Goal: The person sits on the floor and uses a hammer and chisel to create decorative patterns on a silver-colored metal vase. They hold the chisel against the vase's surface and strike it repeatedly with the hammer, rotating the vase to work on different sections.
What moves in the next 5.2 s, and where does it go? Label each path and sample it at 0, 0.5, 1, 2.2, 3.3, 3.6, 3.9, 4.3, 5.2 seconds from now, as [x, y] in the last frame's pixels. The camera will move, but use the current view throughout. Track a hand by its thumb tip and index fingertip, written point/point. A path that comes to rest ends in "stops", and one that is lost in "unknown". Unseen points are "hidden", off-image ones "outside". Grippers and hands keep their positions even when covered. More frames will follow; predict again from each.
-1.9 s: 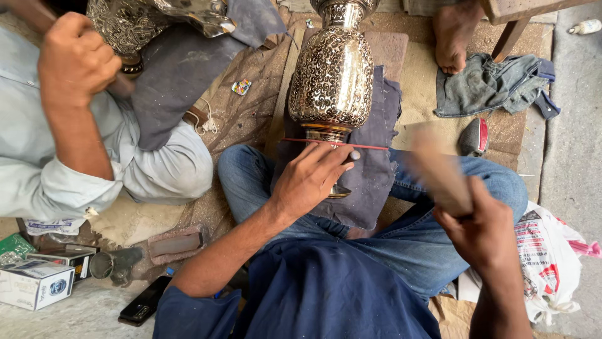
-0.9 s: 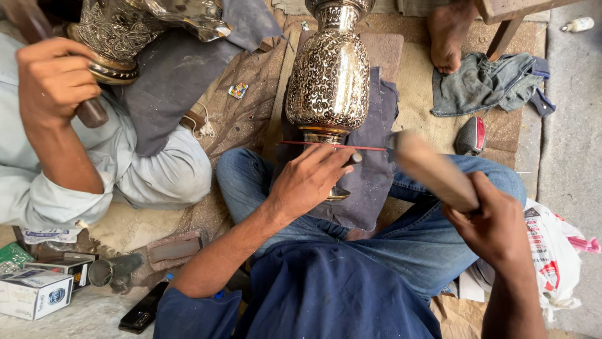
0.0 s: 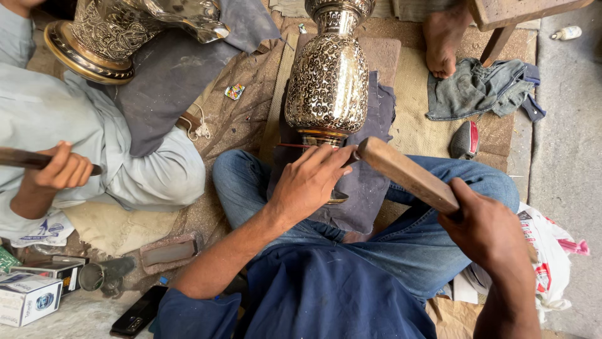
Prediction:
flat wooden hammer stick: [433, 190] [446, 174] [493, 215] [447, 113] [424, 140] [428, 135] [438, 102] [393, 93] [421, 125]
small metal chisel: [352, 157] [329, 151] [308, 145] [327, 140] [321, 145] [318, 147] [317, 147] [320, 142] [319, 142]
left hand: [348, 171]/[353, 146] [319, 155]/[325, 149] [315, 153]/[313, 131] [332, 155]/[334, 136] [327, 157]/[328, 141] [326, 159]/[326, 144] [326, 158]/[325, 143] [326, 156]/[329, 138] [328, 155]/[330, 135]
right hand: [442, 218]/[460, 205] [454, 202]/[469, 184] [413, 203]/[427, 198] [479, 150]/[475, 120] [442, 151]/[450, 135] [458, 153]/[464, 132] [455, 116]/[452, 85] [415, 134]/[430, 121] [433, 135]/[449, 124]

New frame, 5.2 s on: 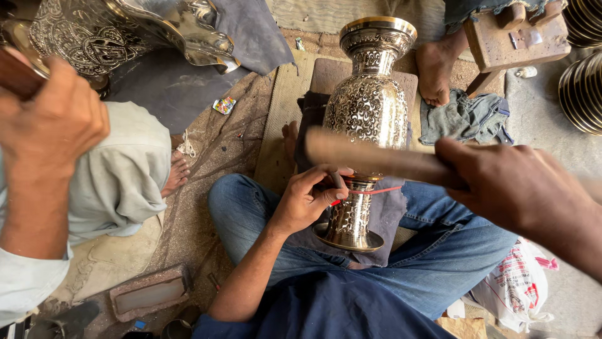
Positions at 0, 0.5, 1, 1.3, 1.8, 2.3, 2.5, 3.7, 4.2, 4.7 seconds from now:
flat wooden hammer stick: [437, 169] [441, 166] [421, 166] [404, 135] [423, 136] [426, 137] [425, 138] [428, 154] [423, 151] [448, 120]
small metal chisel: [337, 181] [338, 183] [337, 187] [325, 177] [326, 174] [325, 174] [325, 175] [329, 174] [325, 177] [234, 201]
left hand: [347, 195]/[348, 174] [348, 196]/[349, 176] [347, 197]/[346, 182] [335, 187]/[332, 170] [335, 185]/[331, 166] [336, 184]/[333, 165] [336, 183]/[335, 164] [337, 187]/[339, 166] [334, 189]/[332, 173] [243, 200]/[244, 196]
right hand: [451, 181]/[465, 172] [442, 180]/[450, 166] [426, 178]/[432, 153] [428, 162]/[441, 142] [433, 148]/[433, 119] [443, 153]/[436, 127] [440, 151]/[445, 134] [447, 160]/[458, 143] [434, 160]/[443, 141] [463, 159]/[478, 139]

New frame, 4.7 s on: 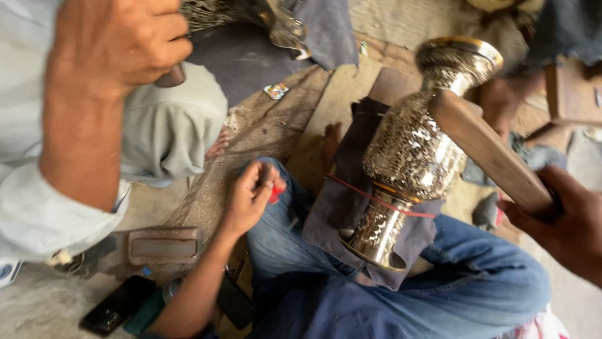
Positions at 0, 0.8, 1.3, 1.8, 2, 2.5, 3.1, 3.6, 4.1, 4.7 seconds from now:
flat wooden hammer stick: [499, 160] [499, 193] [489, 189] [482, 189] [483, 187] [483, 194] [514, 209] [502, 291] [494, 305] [502, 294]
small metal chisel: [263, 179] hidden hidden hidden [245, 205] [226, 238] [221, 233] [380, 178] [394, 190] [399, 223]
smartphone with pink and blue lock screen: [233, 299] [220, 288] [218, 280] [252, 214] [254, 214] [234, 257] [234, 304] hidden hidden hidden
left hand: [272, 180]/[273, 177] [242, 285]/[198, 290] [231, 269]/[207, 285] [266, 216]/[230, 201] [269, 216]/[236, 205] [248, 254]/[222, 248] [226, 242]/[217, 239] [389, 202]/[387, 193] [395, 214]/[404, 197] [386, 235]/[417, 223]
right hand: [502, 203]/[525, 188] [478, 220]/[484, 207] [471, 217]/[476, 210] [468, 216]/[474, 211] [468, 215]/[474, 207] [471, 219]/[475, 210] [466, 240]/[470, 221] [424, 267]/[428, 251] [432, 281]/[438, 273] [437, 292]/[452, 277]

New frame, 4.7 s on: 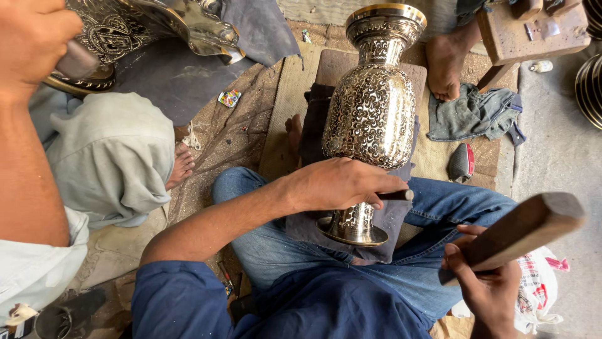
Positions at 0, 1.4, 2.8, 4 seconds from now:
flat wooden hammer stick: [513, 235] [464, 249] [466, 250] [477, 209]
small metal chisel: [393, 195] [397, 203] [390, 204] [380, 189]
left hand: [384, 210]/[410, 190] [384, 211]/[411, 199] [381, 215]/[404, 200] [377, 204]/[387, 181]
right hand: [450, 251]/[461, 233] [468, 273]/[488, 256] [471, 269]/[487, 251] [475, 238]/[487, 224]

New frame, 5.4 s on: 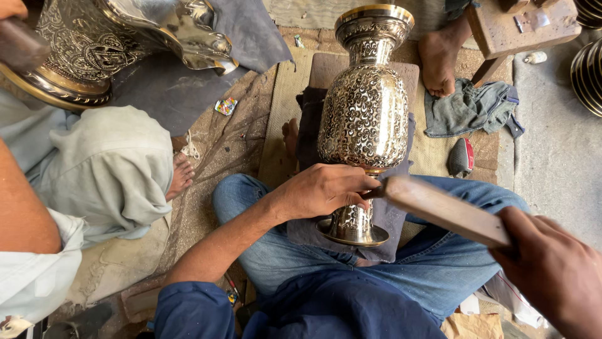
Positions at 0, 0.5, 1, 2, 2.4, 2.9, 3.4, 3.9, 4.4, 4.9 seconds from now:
flat wooden hammer stick: [466, 218] [480, 218] [538, 207] [470, 214] [464, 216] [473, 213] [470, 213] [475, 224] [544, 206] [489, 220]
left hand: [367, 205]/[379, 187] [365, 207]/[377, 187] [364, 208]/[373, 185] [363, 213]/[374, 190] [364, 210]/[374, 188] [365, 212]/[377, 193] [365, 213]/[376, 194] [363, 219]/[377, 198] stops
right hand: [491, 242]/[510, 223] [493, 245]/[508, 222] [475, 241]/[496, 206] [474, 234]/[492, 209] [482, 236]/[500, 219] [476, 241]/[496, 220] [486, 247]/[500, 228] [488, 250]/[503, 225] [476, 230]/[495, 213] [495, 243]/[513, 216]

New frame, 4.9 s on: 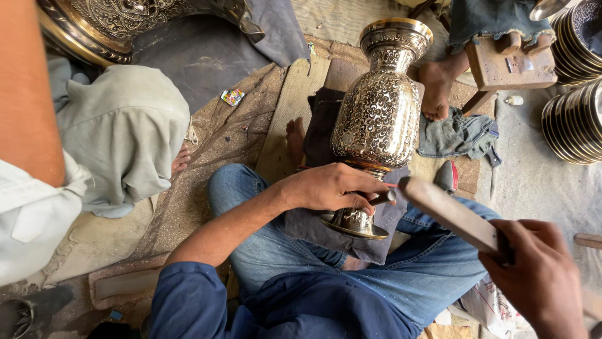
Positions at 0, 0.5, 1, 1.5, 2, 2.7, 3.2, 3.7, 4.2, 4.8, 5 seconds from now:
flat wooden hammer stick: [475, 231] [513, 233] [460, 241] [489, 242] [458, 247] [518, 279] [477, 240] [527, 280] [482, 247] [478, 245] [472, 248]
small metal chisel: [381, 199] [380, 202] [381, 204] [382, 208] [378, 208] [378, 204] [371, 202] [372, 207] [371, 206] [370, 210] [368, 213]
left hand: [370, 216]/[391, 193] [368, 215]/[385, 197] [372, 213]/[389, 198] [371, 218]/[390, 205] [369, 222]/[392, 207] [368, 220]/[386, 203] [363, 218]/[381, 200] [361, 220]/[377, 202] [361, 217]/[377, 203] [360, 219]/[378, 207] [358, 225]/[378, 211]
right hand: [478, 253]/[496, 228] [461, 263]/[479, 242] [472, 277]/[488, 251] [473, 278]/[489, 247] [477, 279]/[489, 251] [471, 266]/[484, 264] [470, 267]/[495, 251] [476, 260]/[482, 270] [477, 274]/[490, 254] [484, 268]/[496, 247] [481, 267]/[490, 246]

